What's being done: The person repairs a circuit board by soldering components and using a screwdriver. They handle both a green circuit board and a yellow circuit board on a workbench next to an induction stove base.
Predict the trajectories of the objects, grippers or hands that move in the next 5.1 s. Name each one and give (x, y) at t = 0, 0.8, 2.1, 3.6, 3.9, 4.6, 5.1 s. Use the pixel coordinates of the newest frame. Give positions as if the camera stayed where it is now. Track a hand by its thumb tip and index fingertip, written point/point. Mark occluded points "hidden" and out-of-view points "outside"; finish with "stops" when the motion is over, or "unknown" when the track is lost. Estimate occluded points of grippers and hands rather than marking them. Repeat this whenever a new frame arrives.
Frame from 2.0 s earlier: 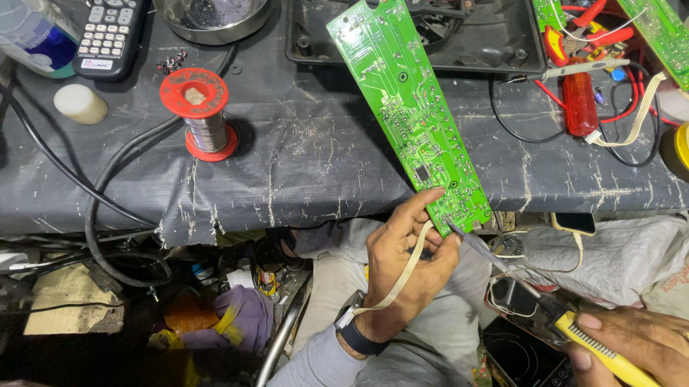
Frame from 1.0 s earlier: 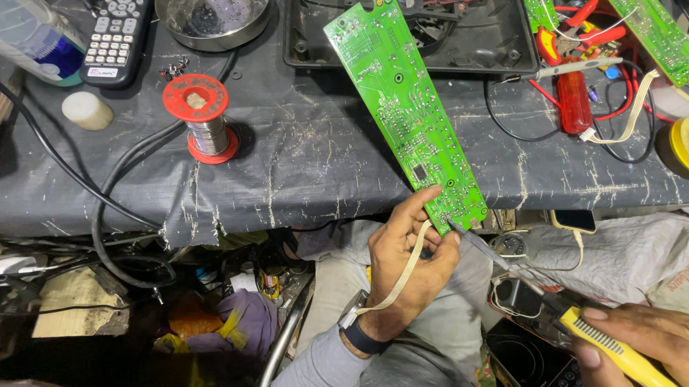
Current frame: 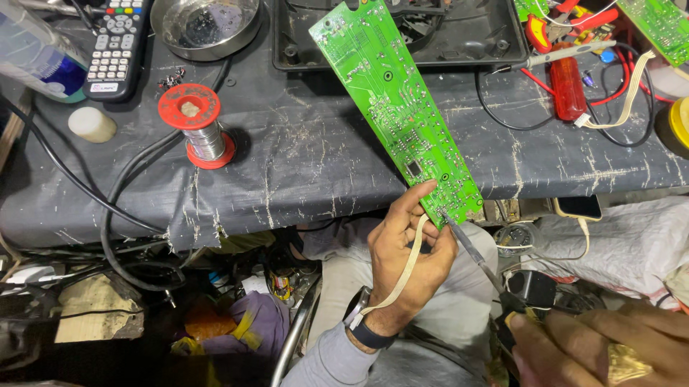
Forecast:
green and yellow circuit board with ribbon cable: (398, 116) (396, 115) (397, 114) (374, 126) (537, 180) (560, 261) (548, 278)
yellow-handled soldering iron: (521, 325) (573, 331) (599, 321) (661, 228) (591, 207) (676, 226) (657, 262)
left hand: (450, 230)/(430, 182) (451, 229)/(429, 179) (454, 230)/(430, 180) (423, 232)/(431, 224) (418, 239)/(411, 212) (430, 264)/(427, 239) (428, 262)/(430, 244)
right hand: (521, 345)/(521, 327) (576, 341)/(582, 322) (588, 324)/(594, 305) (634, 244)/(677, 213) (519, 239)/(599, 164) (576, 287)/(635, 220) (539, 298)/(570, 222)

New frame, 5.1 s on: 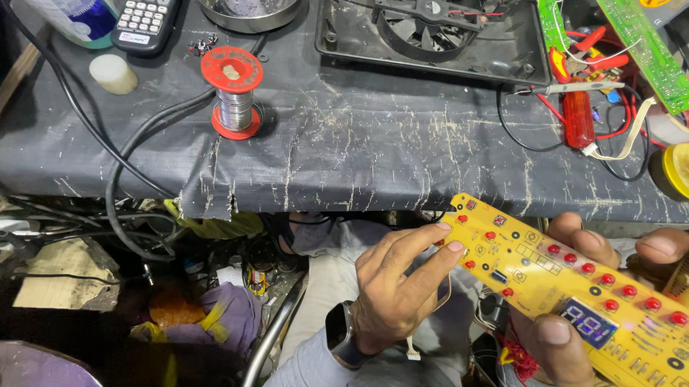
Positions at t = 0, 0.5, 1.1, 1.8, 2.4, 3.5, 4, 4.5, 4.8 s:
green and yellow circuit board with ribbon cable: (565, 288) (565, 257) (544, 120) (448, 100) (430, 118) (403, 151) (398, 161) (400, 160) (404, 160)
yellow-handled soldering iron: (673, 282) (666, 210) (607, 116) (535, 94) (525, 104) (493, 111) (503, 114) (652, 317) outside
left hand: (444, 262)/(453, 243) (446, 256)/(454, 241) (440, 230)/(438, 209) (442, 227)/(438, 209) (441, 224)/(444, 221) (438, 218)/(434, 230) (445, 232)/(449, 238) (451, 230)/(459, 241) (455, 228)/(460, 243)
right hand: (555, 306)/(590, 239) (570, 281)/(617, 219) (492, 173)/(618, 111) (458, 128)/(542, 79) (445, 148)/(530, 95) (425, 157)/(467, 105) (441, 162)/(509, 100) (617, 306)/(616, 297) outside/(589, 363)

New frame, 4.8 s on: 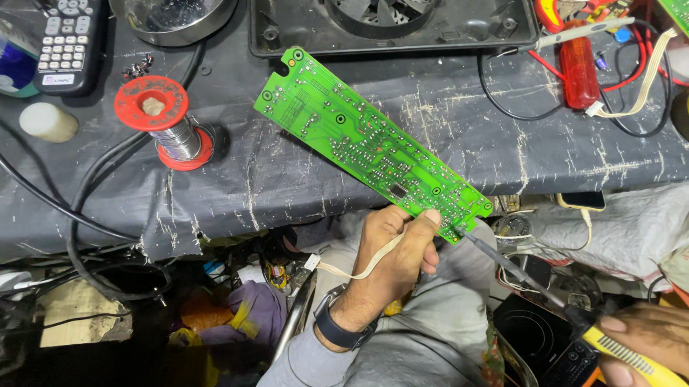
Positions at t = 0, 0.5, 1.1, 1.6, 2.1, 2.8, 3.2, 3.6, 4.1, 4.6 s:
yellow-handled soldering iron: (607, 344) (589, 338) (583, 339) (588, 341) (591, 343) (587, 336) (584, 342) (580, 343) (583, 346) (586, 347)
right hand: (618, 346)/(606, 319) (585, 342)/(578, 312) (581, 340)/(576, 312) (584, 348)/(578, 316) (590, 351)/(589, 320) (587, 349)/(584, 321) (582, 347)/(577, 317) (579, 343)/(576, 320) (580, 347)/(574, 320) (586, 349)/(580, 324)

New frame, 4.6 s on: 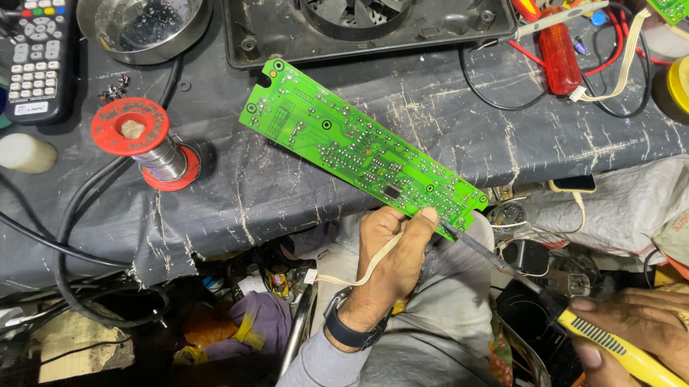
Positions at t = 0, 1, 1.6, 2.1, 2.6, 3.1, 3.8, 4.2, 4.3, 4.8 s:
green and yellow circuit board with ribbon cable: (361, 153) (359, 152) (360, 154) (359, 153) (360, 154) (361, 153) (556, 172) (542, 189) (548, 197) (556, 193)
yellow-handled soldering iron: (586, 328) (593, 328) (593, 333) (581, 331) (578, 330) (581, 328) (653, 234) (651, 256) (662, 292) (665, 274)
left hand: (432, 211)/(441, 219) (429, 210)/(437, 236) (431, 212)/(434, 238) (432, 212)/(434, 240) (432, 211)/(437, 233) (432, 213)/(435, 225) (458, 270)/(453, 272) (464, 278)/(452, 277) (470, 282)/(450, 267) (467, 285)/(451, 259)
right hand: (585, 330)/(578, 306) (593, 336)/(590, 307) (590, 329)/(588, 302) (578, 336)/(572, 301) (581, 342)/(568, 305) (598, 347)/(582, 314) (542, 260)/(629, 159) (574, 240)/(625, 165) (613, 231)/(620, 146) (680, 199)/(652, 123)

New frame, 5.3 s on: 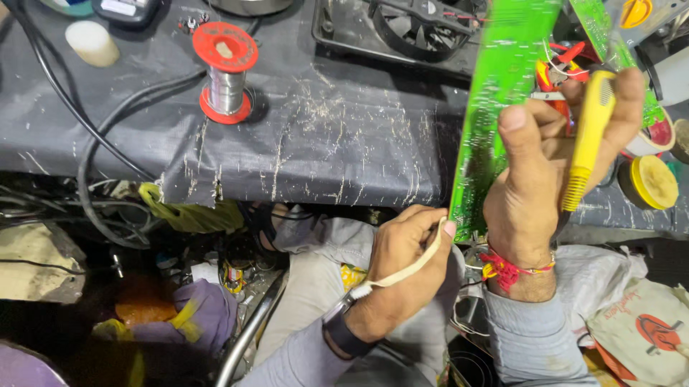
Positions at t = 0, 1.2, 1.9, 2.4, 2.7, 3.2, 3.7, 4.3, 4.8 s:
green and yellow circuit board with ribbon cable: (495, 102) (433, 110) (442, 104) (478, 88) (472, 87) (449, 92) (443, 103) stops
yellow-handled soldering iron: (599, 105) (530, 236) (465, 94) (508, 71) (518, 73) (590, 185) (556, 184) (546, 178) (542, 176)
left hand: (452, 223)/(453, 216) (454, 229)/(451, 209) (366, 172)/(341, 140) (394, 139)/(372, 58) (387, 139)/(381, 96) (373, 132)/(385, 92) (372, 133)/(393, 92) stops
right hand: (514, 130)/(610, 93) (460, 243)/(544, 224) (396, 149)/(469, 65) (418, 118)/(526, 33) (431, 128)/(530, 60) (532, 196)/(544, 173) (557, 195)/(546, 186) (555, 193)/(559, 178) (550, 190)/(555, 173)

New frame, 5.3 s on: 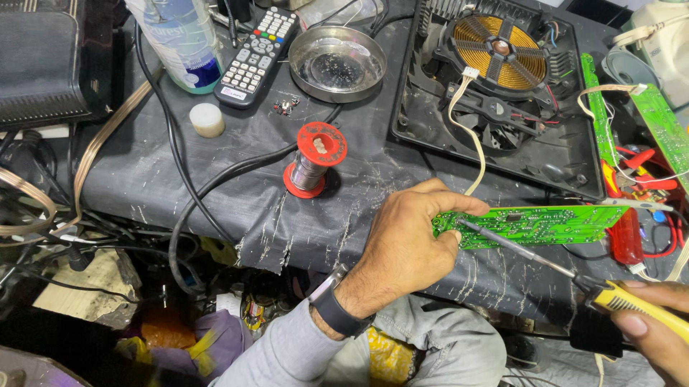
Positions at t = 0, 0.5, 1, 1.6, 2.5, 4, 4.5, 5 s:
yellow-handled soldering iron: (618, 300) (619, 299) (624, 298) (618, 298) (619, 315) (611, 322) (623, 320) (605, 328)
right hand: (626, 317)/(628, 301) (624, 315)/(634, 302) (630, 317)/(638, 304) (624, 316)/(631, 299) (623, 338)/(628, 313) (617, 345)/(623, 318) (645, 338)/(641, 323) (611, 348)/(616, 329)

